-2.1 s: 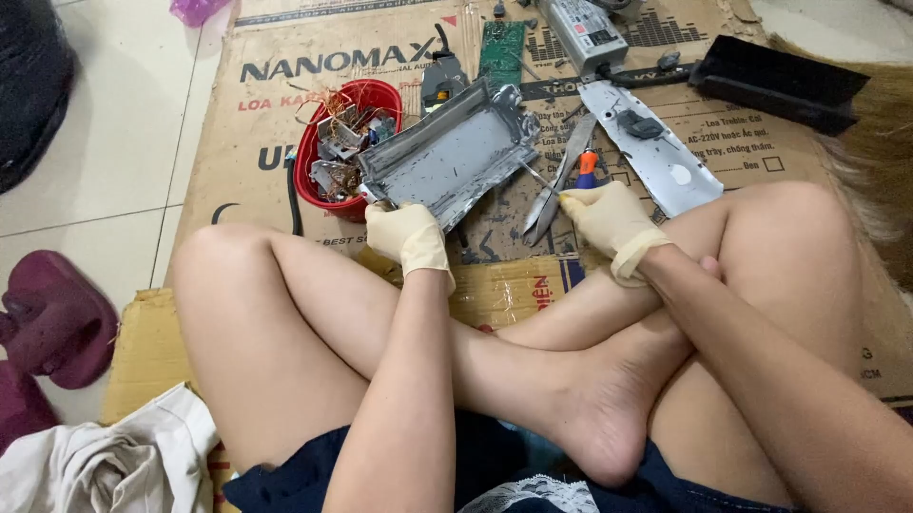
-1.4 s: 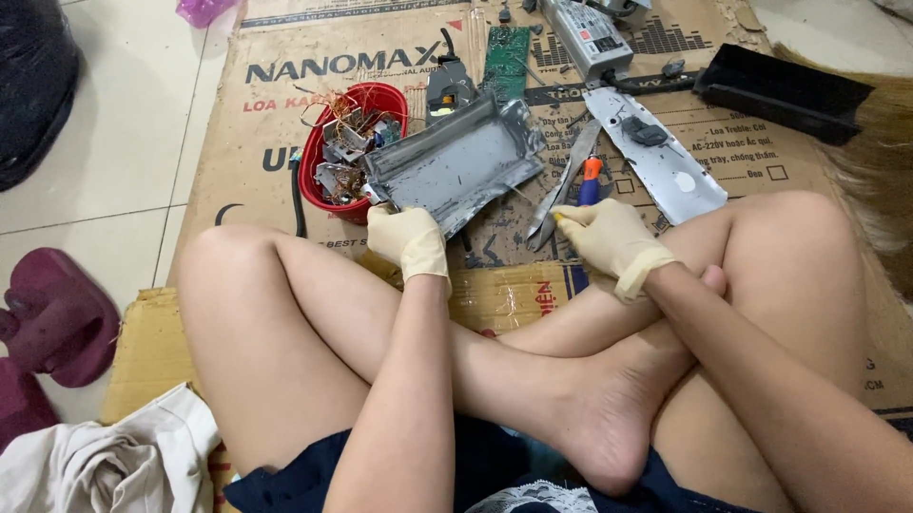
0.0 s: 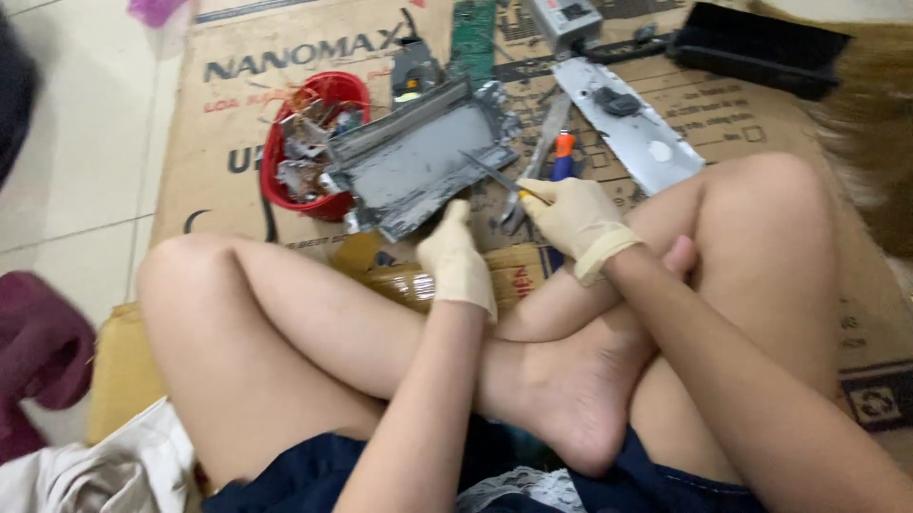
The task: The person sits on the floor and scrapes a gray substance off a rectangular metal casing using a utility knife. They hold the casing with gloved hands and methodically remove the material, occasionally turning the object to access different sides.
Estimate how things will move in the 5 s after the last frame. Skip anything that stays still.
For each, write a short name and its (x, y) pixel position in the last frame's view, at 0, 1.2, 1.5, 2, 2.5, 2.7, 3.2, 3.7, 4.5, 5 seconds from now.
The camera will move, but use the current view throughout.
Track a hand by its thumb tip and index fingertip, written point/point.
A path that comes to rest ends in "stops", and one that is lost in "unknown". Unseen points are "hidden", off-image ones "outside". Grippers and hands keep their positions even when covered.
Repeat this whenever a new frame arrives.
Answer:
gray rectangular metal casing: (421, 157) (375, 136) (383, 145) (387, 141) (390, 138) (391, 139) (392, 145) (395, 151) (405, 156) (403, 161)
yellow-handled utility knife: (522, 192) (514, 196) (526, 193) (521, 194) (510, 203) (514, 201) (508, 201) (512, 208) (549, 205) (535, 167)
left hand: (471, 196)/(451, 224) (352, 199)/(368, 203) (360, 187)/(389, 188) (358, 196)/(367, 205) (378, 177)/(393, 187) (371, 177)/(385, 199) (370, 180)/(383, 201) (369, 239)/(407, 227) (367, 214)/(396, 223) (391, 190)/(385, 227)
right hand: (524, 203)/(519, 184) (512, 199)/(504, 176) (520, 200)/(517, 186) (513, 201)/(510, 191) (506, 216)/(503, 198) (507, 212)/(506, 197) (505, 211)/(505, 200) (510, 217)/(510, 206) (547, 209)/(551, 200) (526, 174)/(555, 174)

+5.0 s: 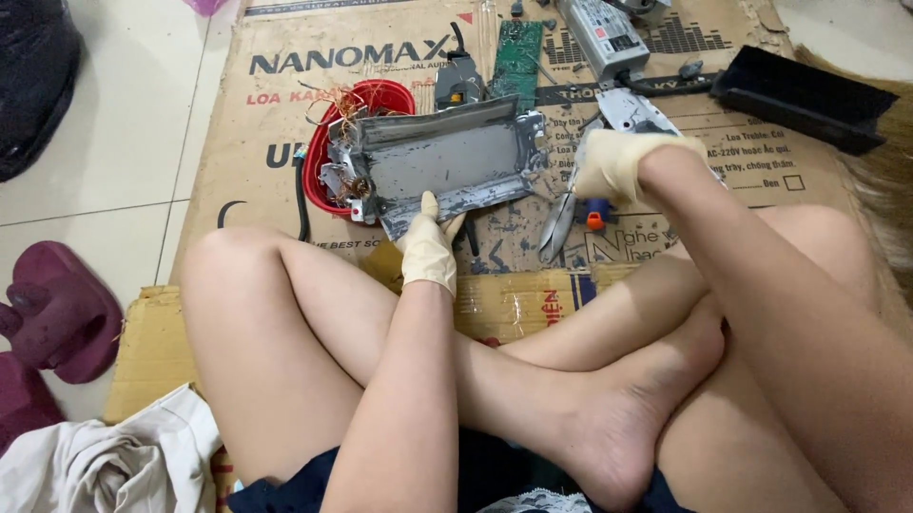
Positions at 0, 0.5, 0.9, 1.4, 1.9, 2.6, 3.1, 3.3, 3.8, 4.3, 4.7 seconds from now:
gray rectangular metal casing: (439, 162) (435, 165) (439, 164) (439, 167) (439, 165) (446, 172) (448, 171) (448, 171) (450, 176) (444, 180) (442, 180)
yellow-handled utility knife: (585, 185) (561, 199) (567, 223) (573, 210) (604, 198) (602, 176) (599, 214) (598, 212) (600, 211) (584, 208) (561, 231)
left hand: (424, 191)/(412, 227) (421, 204)/(416, 235) (421, 206)/(416, 233) (425, 206)/(421, 234) (425, 198)/(408, 234) (428, 200)/(411, 237) (471, 214)/(482, 238) (514, 186)/(512, 210) (514, 196)/(522, 209) (501, 194)/(516, 205) (510, 200)/(515, 211)
right hand: (576, 193)/(602, 194) (559, 214)/(568, 217) (559, 227)/(567, 227) (566, 211)/(585, 217) (605, 199)/(602, 193) (600, 181)/(609, 186) (595, 218)/(609, 215) (585, 215)/(607, 217) (592, 214)/(609, 221) (590, 208)/(604, 209) (551, 232)/(569, 235)

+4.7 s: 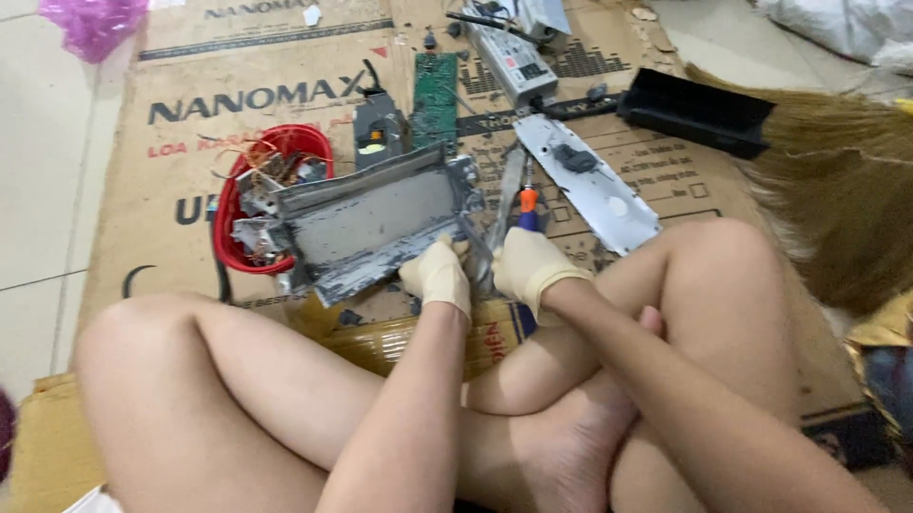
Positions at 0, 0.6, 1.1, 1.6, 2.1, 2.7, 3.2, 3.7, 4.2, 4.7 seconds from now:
yellow-handled utility knife: (499, 262) (516, 248) (520, 252) (522, 244) (521, 246) (515, 243) (511, 250) (516, 241) (506, 251) (516, 259)
right hand: (489, 265)/(507, 265) (512, 251)/(527, 253) (515, 251)/(536, 259) (522, 251)/(540, 246) (532, 262)/(535, 256) (518, 246)/(535, 252) (508, 249)/(528, 261) (520, 243)/(540, 237) (512, 258)/(524, 262) (515, 266)/(527, 274)

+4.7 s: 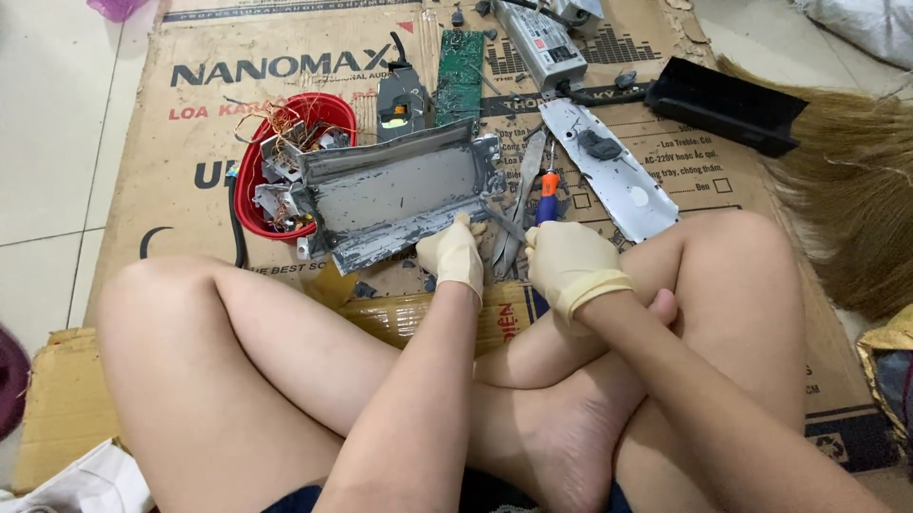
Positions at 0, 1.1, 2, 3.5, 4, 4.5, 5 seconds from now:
gray rectangular metal casing: (397, 191) (396, 190) (395, 191) (395, 188) (391, 188) (339, 138) (368, 179)
yellow-handled utility knife: (531, 242) (529, 241) (524, 247) (525, 251) (524, 244) (536, 248) (491, 257)
left hand: (467, 214)/(470, 225) (467, 215)/(473, 227) (465, 215)/(473, 226) (457, 214)/(473, 225) (458, 214)/(463, 225) (425, 173)/(421, 188) (439, 213)/(417, 231)
right hand: (530, 248)/(542, 258) (525, 250)/(534, 248) (516, 253)/(522, 245) (519, 251)/(523, 250) (521, 249)/(522, 237) (531, 254)/(535, 232) (477, 255)/(486, 228)

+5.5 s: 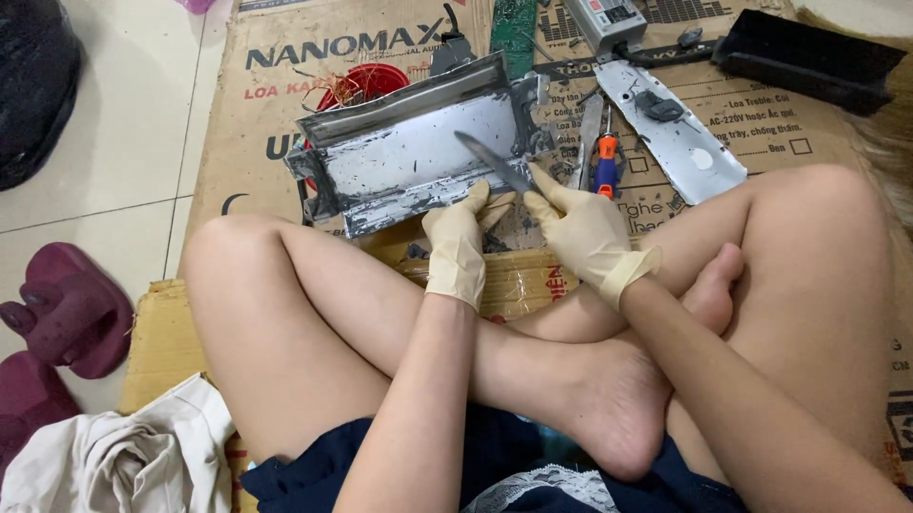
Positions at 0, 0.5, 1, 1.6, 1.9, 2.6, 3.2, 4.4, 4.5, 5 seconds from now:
gray rectangular metal casing: (418, 147) (423, 149) (414, 157) (434, 157) (437, 157) (434, 160) (437, 161) (434, 162) stops
yellow-handled utility knife: (531, 192) (614, 167) (617, 191) (718, 124) (679, 153) stops
orange and blue screwdriver: (608, 147) (608, 147) (608, 147) (608, 147) (603, 147) (555, 219) (556, 215) (550, 209) (549, 214) (540, 211)
left hand: (483, 181)/(462, 200) (485, 183)/(470, 205) (476, 189)/(467, 213) (497, 190)/(485, 204) (494, 190)/(491, 209) (496, 194)/(495, 209) (501, 199)/(500, 209) (502, 197)/(495, 210) (502, 196)/(495, 212) (509, 189)/(490, 213)
right hand: (522, 201)/(531, 174) (564, 154)/(612, 138) (611, 166)/(608, 179) (655, 150)/(681, 129) (596, 178)/(612, 172) (557, 227)/(557, 208) (557, 230)/(556, 201) (549, 223)/(551, 203) (547, 225)/(552, 206) (534, 223)/(542, 203)

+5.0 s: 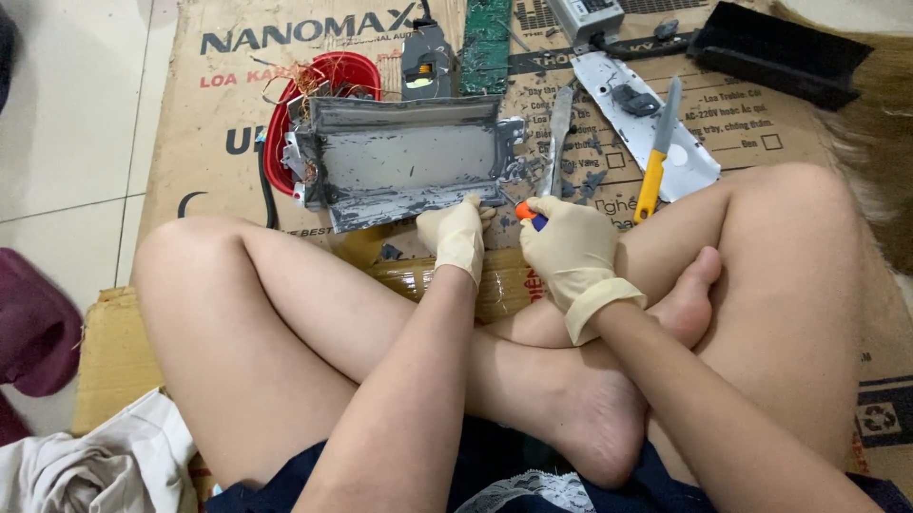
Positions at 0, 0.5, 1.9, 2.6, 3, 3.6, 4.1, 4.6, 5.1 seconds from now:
gray rectangular metal casing: (408, 160) (413, 158) (411, 157) (414, 161) (414, 159) (416, 158) (418, 159) (424, 161) (456, 177)
orange and blue screwdriver: (525, 211) (526, 210) (526, 213) (528, 211) (526, 205) (525, 204) (527, 226) (538, 194) (545, 198)
left hand: (492, 186)/(473, 210) (496, 190)/(469, 209) (490, 193)/(476, 206) (480, 195)/(479, 207) (491, 196)/(474, 209) (485, 195)/(482, 208) (499, 193)/(480, 209) (476, 183)/(464, 196) (437, 179)/(402, 108)
right hand: (519, 223)/(527, 202) (524, 225)/(528, 203) (523, 229)/(528, 204) (526, 228)/(526, 203) (523, 218)/(525, 202) (522, 217)/(523, 198) (529, 239)/(532, 218) (546, 203)/(551, 208) (547, 209)/(556, 211)

